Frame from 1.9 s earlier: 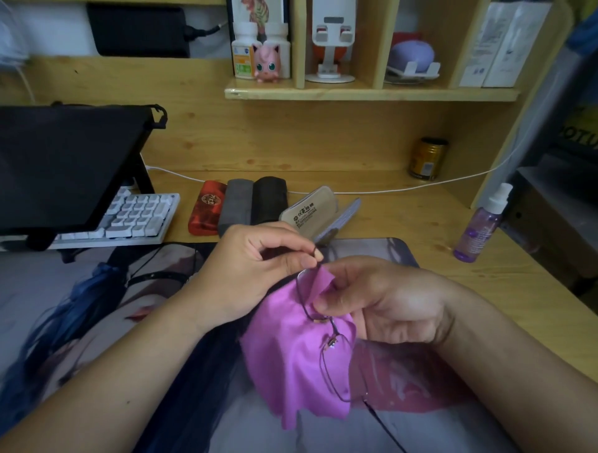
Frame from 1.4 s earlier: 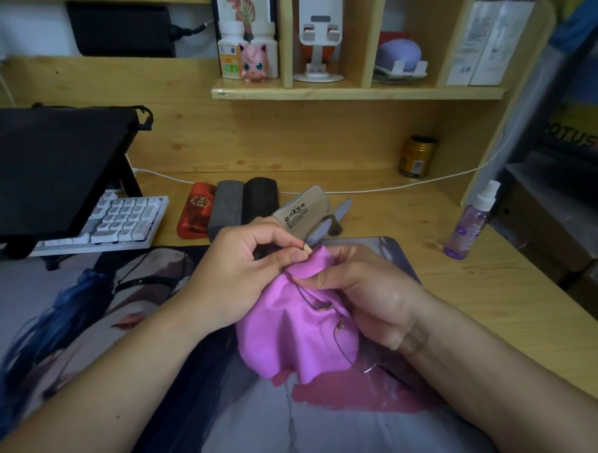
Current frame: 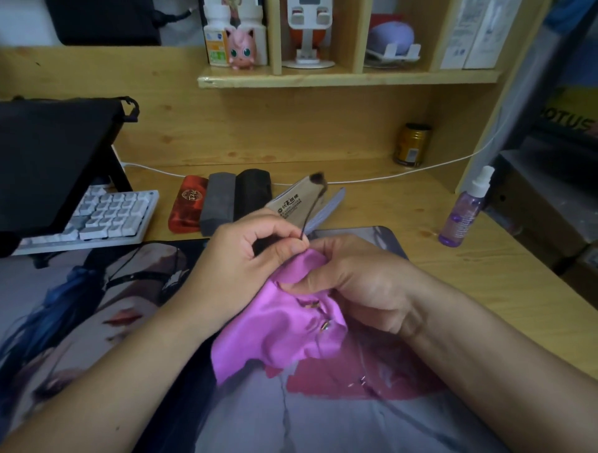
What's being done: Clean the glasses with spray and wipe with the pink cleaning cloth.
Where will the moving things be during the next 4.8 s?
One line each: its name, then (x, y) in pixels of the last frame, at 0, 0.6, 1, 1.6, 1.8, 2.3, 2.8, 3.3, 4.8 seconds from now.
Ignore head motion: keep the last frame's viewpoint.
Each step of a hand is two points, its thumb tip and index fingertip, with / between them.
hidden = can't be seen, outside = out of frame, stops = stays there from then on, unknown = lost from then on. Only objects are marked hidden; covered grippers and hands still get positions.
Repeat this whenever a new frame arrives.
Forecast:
thin metal-framed glasses: (323, 314) (322, 291) (309, 321) (307, 337) (307, 318) (317, 275) (307, 262) (306, 256) (288, 254)
pink cleaning cloth: (278, 319) (283, 295) (288, 321) (284, 334) (283, 324) (295, 271) (355, 209) (365, 231) (333, 328)
left hand: (308, 241)/(309, 242) (285, 229)/(291, 227) (301, 243)/(306, 246) (308, 255)/(314, 254) (301, 245)/(304, 246) (275, 219)/(279, 217) (265, 213)/(274, 210) (254, 206)/(267, 197) (245, 198)/(248, 188)
right hand: (283, 299)/(273, 276) (289, 250)/(277, 252) (303, 314)/(282, 303) (282, 333)/(280, 304) (278, 309)/(276, 290) (309, 230)/(304, 224) (370, 160)/(394, 204) (354, 163)/(351, 213) (296, 300)/(291, 291)

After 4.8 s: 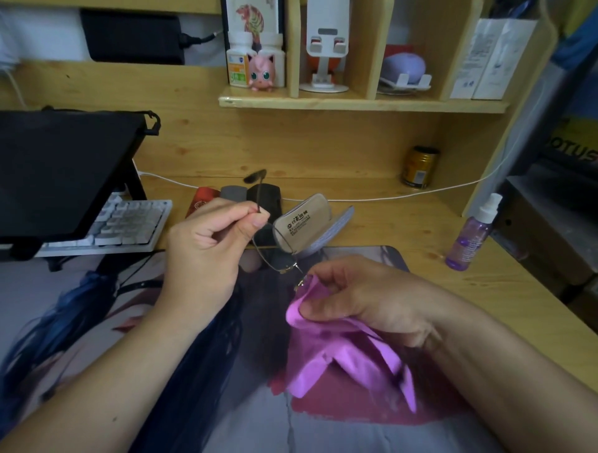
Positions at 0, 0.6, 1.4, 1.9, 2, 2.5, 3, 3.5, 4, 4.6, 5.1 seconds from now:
thin metal-framed glasses: (299, 271) (297, 258) (317, 336) (328, 320) (327, 326) (317, 267) (274, 217) (313, 216) (310, 235) (339, 295) (341, 294)
pink cleaning cloth: (341, 347) (345, 332) (316, 358) (314, 344) (321, 351) (354, 275) (356, 264) (369, 243) (395, 277) (432, 315) (478, 281)
left hand: (260, 214)/(263, 205) (251, 209)/(256, 202) (311, 260)/(316, 258) (307, 257)/(311, 253) (313, 263)/(317, 258) (281, 221)/(279, 215) (217, 202)/(218, 194) (246, 209)/(255, 191) (256, 227)/(270, 215) (290, 292)/(300, 298) (339, 314)/(335, 272)
right hand: (305, 317)/(300, 308) (316, 270)/(311, 279) (296, 322)/(290, 308) (301, 312)/(285, 291) (299, 315)/(289, 292) (349, 224)/(344, 222) (343, 218)/(334, 207) (370, 198)/(376, 171) (364, 232)/(353, 227) (382, 292)/(380, 287) (417, 229)/(427, 243)

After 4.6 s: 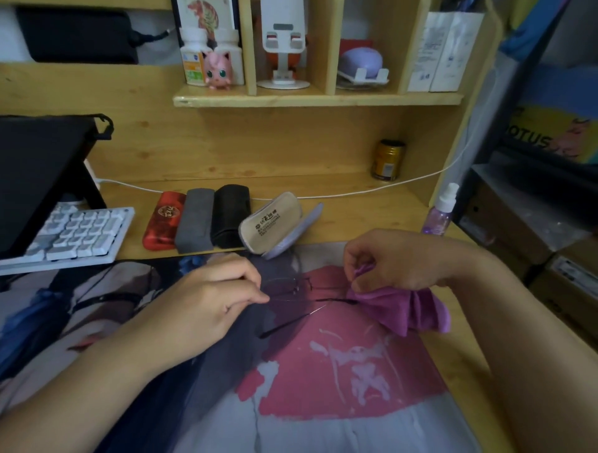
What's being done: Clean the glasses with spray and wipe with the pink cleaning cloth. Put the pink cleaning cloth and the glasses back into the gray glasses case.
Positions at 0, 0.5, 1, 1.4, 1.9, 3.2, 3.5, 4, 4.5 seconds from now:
thin metal-framed glasses: (305, 294) (306, 293) (309, 294) (302, 311) stops
pink cleaning cloth: (397, 306) (437, 270) (418, 270) (356, 249) (274, 288) (285, 247) (272, 255) (274, 237) (282, 228)
left hand: (257, 295)/(267, 300) (302, 314)/(300, 270) (317, 308)/(306, 292) (316, 271)/(303, 228) (246, 204)/(250, 208) (212, 227)/(234, 227) (206, 232)/(226, 235) (221, 230)/(226, 207) (212, 231)/(237, 227)
right hand: (350, 287)/(347, 282) (378, 223)/(389, 236) (363, 219)/(372, 232) (361, 166)/(348, 208) (327, 260)/(302, 239) (329, 223)/(319, 215) (336, 230)/(318, 233) (325, 223)/(320, 213) (334, 212)/(334, 205)

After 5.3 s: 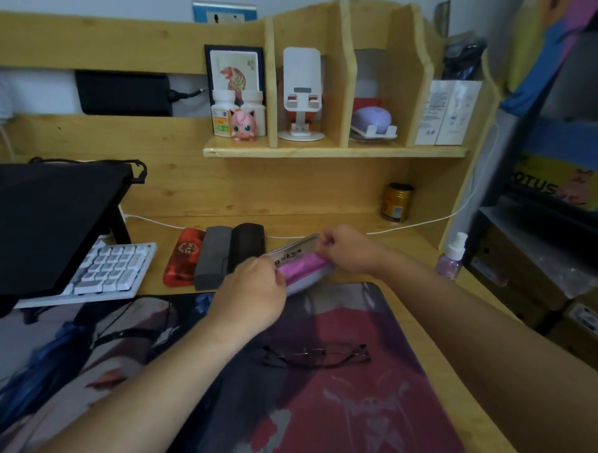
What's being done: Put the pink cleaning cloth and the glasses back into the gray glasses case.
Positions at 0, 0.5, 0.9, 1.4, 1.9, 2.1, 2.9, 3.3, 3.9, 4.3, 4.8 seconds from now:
thin metal-framed glasses: (315, 356) (315, 356) (315, 356) (315, 356) (315, 356) (311, 354) (300, 283) (302, 290) (303, 299) (307, 298) (308, 305)
pink cleaning cloth: (301, 267) (301, 284) (303, 290) (305, 301) (299, 300) stops
light gray oval glasses case: (301, 265) (301, 280) (301, 282) (303, 285) (306, 287) (306, 286) (300, 293) (303, 279) (307, 287) stops
left hand: (277, 267)/(275, 284) (272, 282)/(272, 275) (266, 282)/(271, 292) (290, 292)/(268, 304) (280, 309)/(277, 316) (274, 310)/(280, 307) (267, 313)/(282, 311) (265, 311)/(274, 308) (270, 309)/(274, 308) (270, 309)/(270, 313) (270, 310)/(267, 276)
right hand: (324, 248)/(320, 255) (331, 275)/(326, 262) (340, 269)/(329, 265) (332, 285)/(341, 287) (363, 350)/(372, 345) (354, 364)/(364, 353) (294, 262)/(290, 267) (281, 296)/(274, 291) (323, 299)/(313, 298) (334, 296)/(321, 298) (350, 264)/(340, 257)

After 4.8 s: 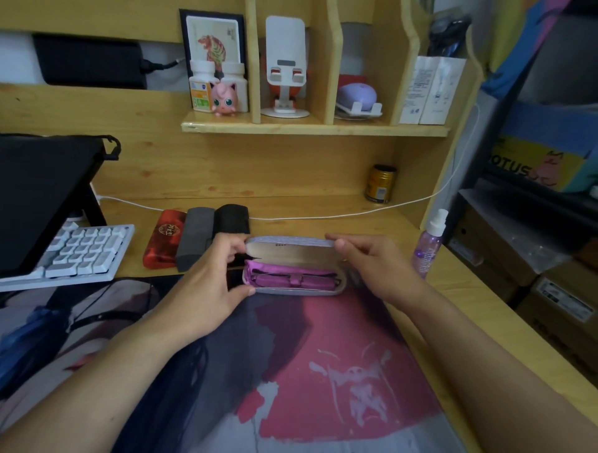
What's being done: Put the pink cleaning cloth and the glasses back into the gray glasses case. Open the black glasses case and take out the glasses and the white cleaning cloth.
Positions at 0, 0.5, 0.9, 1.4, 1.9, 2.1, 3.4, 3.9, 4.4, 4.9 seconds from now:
light gray oval glasses case: (294, 265) (295, 268) (293, 270) (294, 281) (259, 302) (104, 325) (7, 371) (7, 371) (7, 371) (140, 361)
black glasses case: (232, 222) (232, 222) (232, 222) (232, 222) (232, 222) (232, 222) (256, 231) (284, 229) (252, 319) (243, 328)
left hand: (256, 288)/(252, 253) (258, 292)/(262, 236) (267, 297)/(265, 237) (267, 301)/(264, 276) (257, 321)/(251, 271) (111, 366)/(75, 334) (265, 254)/(247, 233) (280, 248)/(264, 223) (222, 333)/(239, 280) (124, 402)/(123, 331)
right hand: (336, 241)/(326, 235) (323, 281)/(317, 242) (315, 275)/(315, 247) (325, 287)/(315, 259) (294, 296)/(289, 250) (285, 289)/(279, 253) (291, 284)/(284, 265) (295, 280)/(288, 263) (268, 322)/(258, 277) (226, 343)/(215, 273)

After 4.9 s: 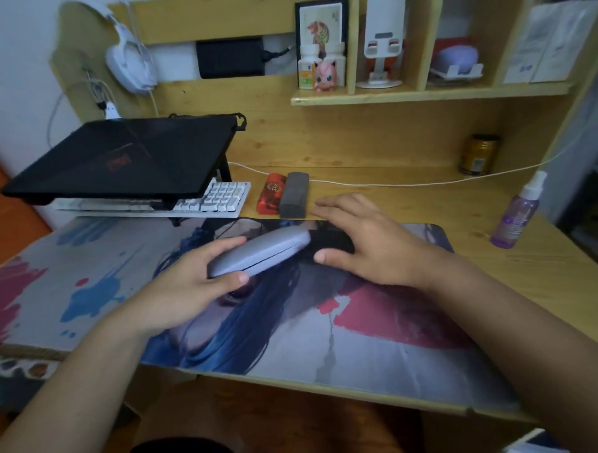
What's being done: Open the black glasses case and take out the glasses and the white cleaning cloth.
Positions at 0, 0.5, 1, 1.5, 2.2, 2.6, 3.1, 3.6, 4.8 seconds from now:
pink cleaning cloth: hidden hidden (256, 247) (266, 251) (271, 248) (262, 243) hidden hidden hidden
light gray oval glasses case: (262, 253) (273, 245) (277, 250) (282, 252) (279, 245) (279, 243) (276, 247) (273, 244) (206, 238)
black glasses case: (329, 238) (374, 245) (374, 245) (374, 245) (374, 245) (374, 245) (374, 245) (374, 245) (362, 233)
left hand: (251, 277)/(250, 240) (266, 256)/(261, 231) (266, 252)/(265, 232) (272, 261)/(248, 226) (260, 250)/(247, 243) (262, 250)/(238, 231) (263, 253)/(226, 224) (254, 251)/(241, 232) (347, 258)/(348, 213)
right hand: (315, 253)/(310, 208) (292, 262)/(286, 225) (302, 245)/(289, 229) (304, 243)/(287, 235) (301, 236)/(289, 225) (301, 240)/(289, 226) (298, 246)/(286, 224) (301, 265)/(295, 212) (376, 261)/(366, 225)

